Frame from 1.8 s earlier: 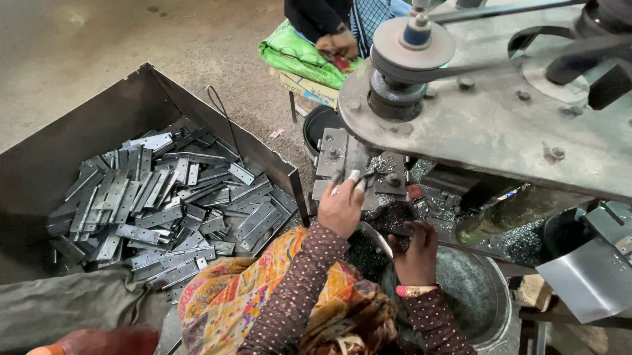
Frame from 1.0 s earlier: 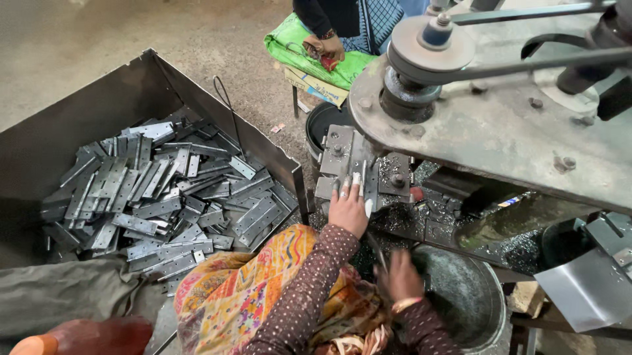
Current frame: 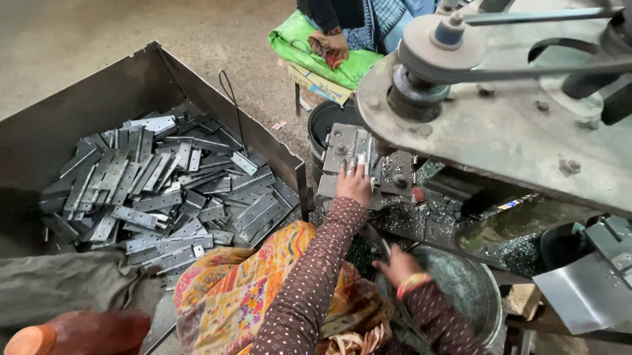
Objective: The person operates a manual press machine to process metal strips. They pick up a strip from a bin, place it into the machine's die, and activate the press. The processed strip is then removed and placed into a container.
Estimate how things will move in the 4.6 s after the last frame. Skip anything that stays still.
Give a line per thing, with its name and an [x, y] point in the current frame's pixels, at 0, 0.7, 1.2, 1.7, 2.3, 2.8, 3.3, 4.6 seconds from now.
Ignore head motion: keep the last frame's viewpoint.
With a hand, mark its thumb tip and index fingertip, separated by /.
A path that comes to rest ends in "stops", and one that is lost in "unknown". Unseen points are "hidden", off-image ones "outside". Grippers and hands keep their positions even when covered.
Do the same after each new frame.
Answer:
press lever handle: [383, 246] [386, 259] [385, 259] [393, 247] [395, 248] [391, 246] [387, 257] [383, 257]
steel hinge strip: hidden hidden hidden hidden [260, 198] [348, 176] [373, 176] [368, 154]
left hand: [366, 184]/[363, 178] [364, 184]/[366, 176] [365, 177]/[364, 175] [278, 203]/[263, 187] [265, 208]/[264, 198] [348, 212]/[345, 197] [369, 195]/[366, 184] [367, 188]/[366, 176]
right hand: [377, 262]/[393, 257] [378, 273]/[394, 271] [380, 273]/[395, 271] [387, 264]/[407, 259] [388, 264]/[406, 259] [384, 265]/[402, 259] [381, 270]/[392, 268] [376, 271]/[390, 268]

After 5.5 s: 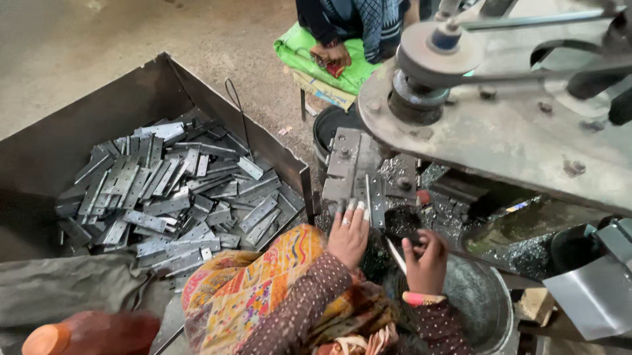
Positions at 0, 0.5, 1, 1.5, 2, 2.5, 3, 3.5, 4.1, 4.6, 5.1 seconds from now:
press lever handle: [395, 253] [397, 255] [396, 250] [386, 261] [384, 263] [380, 258] [378, 269] [371, 254] [383, 257] [403, 263] [401, 260]
steel hinge strip: [370, 197] [354, 187] [370, 186] [371, 182] [370, 168] [365, 156] [376, 154] stops
steel hinge strip: hidden hidden hidden hidden hidden hidden hidden [221, 210] [318, 178] [370, 201] [374, 191]
left hand: [363, 228]/[363, 214] [375, 197]/[374, 190] [363, 212]/[363, 202] [365, 203]/[363, 189] [366, 199]/[363, 187] [364, 186]/[363, 178] [358, 194]/[357, 188] [235, 214]/[239, 209] [305, 153]/[299, 142] [364, 215]/[357, 195] [375, 222]/[374, 201]
right hand: [404, 240]/[421, 232] [404, 243]/[416, 237] [400, 245]/[410, 239] [379, 279]/[397, 264] [380, 278]/[396, 275] [379, 275]/[395, 269] [386, 280]/[402, 277] [392, 270]/[409, 260] [391, 271]/[409, 266] [390, 270]/[406, 265] [388, 271]/[404, 263]

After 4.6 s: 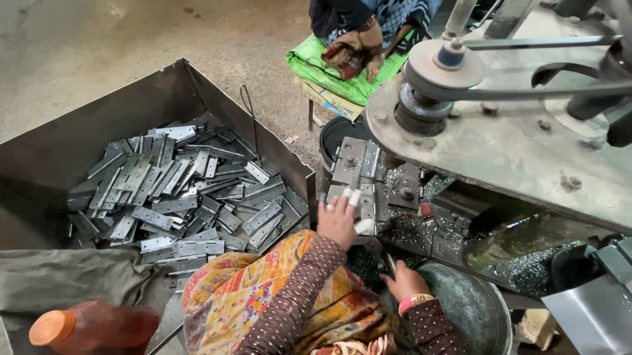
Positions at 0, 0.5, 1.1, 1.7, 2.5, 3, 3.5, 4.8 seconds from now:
press lever handle: [389, 262] [387, 259] [386, 260] [388, 263] [385, 258] [387, 277] stops
steel hinge strip: [363, 205] [367, 195] [376, 209] [377, 201] [370, 200] [367, 218] [392, 259] [370, 227]
left hand: [357, 218]/[351, 199] [367, 225]/[367, 204] [387, 239]/[366, 211] [384, 234]/[373, 209] [365, 215]/[355, 201] [362, 234]/[354, 218] [383, 274]/[374, 247] [363, 226]/[355, 212]
right hand: [382, 275]/[398, 271] [380, 275]/[396, 269] [381, 276]/[397, 267] [384, 272]/[394, 266] [380, 275]/[398, 272] [381, 268]/[396, 251] [402, 255]/[396, 250] [401, 254]/[394, 245]

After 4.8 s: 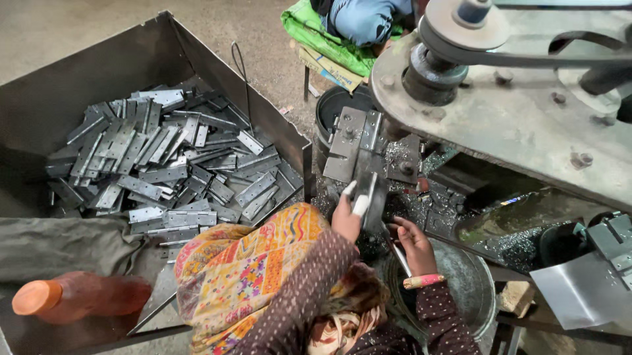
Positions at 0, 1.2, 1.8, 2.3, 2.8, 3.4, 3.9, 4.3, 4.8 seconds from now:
press lever handle: [399, 256] [390, 232] [389, 232] [387, 229] [385, 230] [394, 229] [416, 236] stops
steel hinge strip: [372, 201] [371, 163] [374, 158] [373, 144] [371, 138] [371, 153] [375, 162] [380, 173] [366, 166]
left hand: [365, 200]/[357, 186] [368, 186]/[366, 174] [368, 183]/[364, 173] [373, 176]/[368, 172] [367, 180]/[370, 164] [369, 189]/[370, 181] [367, 192]/[366, 185] [366, 195]/[366, 187] [387, 166]/[383, 162]
right hand: [402, 229]/[395, 220] [377, 251]/[395, 241] [380, 252]/[394, 245] [377, 248]/[396, 243] [376, 252]/[394, 244] [394, 230]/[412, 222] [404, 227]/[422, 218] stops

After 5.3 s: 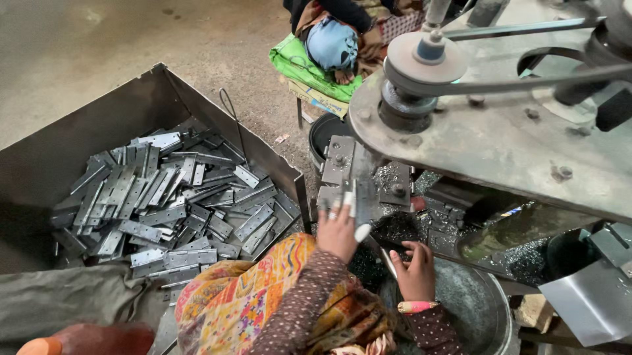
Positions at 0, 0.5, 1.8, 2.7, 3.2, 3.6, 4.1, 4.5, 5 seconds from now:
steel hinge strip: [358, 200] [362, 187] [355, 168] [361, 158] stops
steel hinge strip: hidden hidden hidden [255, 220] [249, 212] [329, 194] [353, 197] [361, 202] [364, 190]
left hand: [356, 230]/[349, 216] [355, 213]/[354, 207] [356, 203]/[353, 193] [253, 223]/[249, 213] [243, 214]/[233, 206] [325, 202]/[321, 191] [363, 219]/[350, 207] [364, 228]/[358, 220] [360, 206]/[357, 200]
right hand: [392, 252]/[404, 244] [371, 284]/[382, 278] [375, 280]/[391, 275] [386, 277]/[402, 262] [381, 278]/[396, 265] [376, 275]/[393, 267] [375, 279]/[392, 267] [375, 277]/[391, 265] [376, 279]/[391, 270]

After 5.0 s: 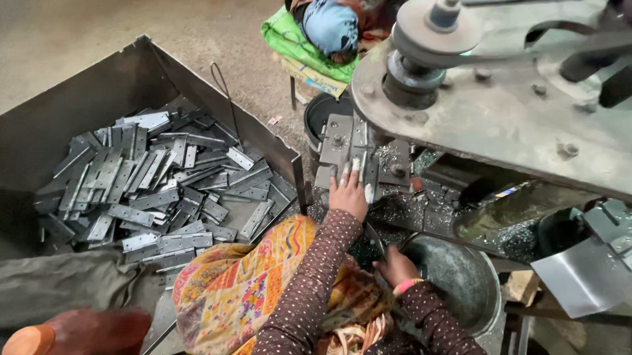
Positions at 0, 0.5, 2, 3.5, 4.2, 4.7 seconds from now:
press lever handle: [380, 247] [380, 256] [375, 262] [387, 240] [382, 236] [382, 241]
steel hinge strip: [364, 174] [363, 172] [359, 150] [369, 184] [362, 172] [361, 152]
left hand: [360, 190]/[357, 183] [359, 203]/[357, 193] [356, 174]/[356, 166] [367, 203]/[361, 198] [358, 195]/[354, 187] [362, 183]/[359, 176]
right hand: [374, 262]/[389, 254] [374, 269]/[385, 266] [369, 270]/[382, 264] [393, 233]/[409, 220] [377, 258]/[392, 250] [376, 262]/[391, 251]

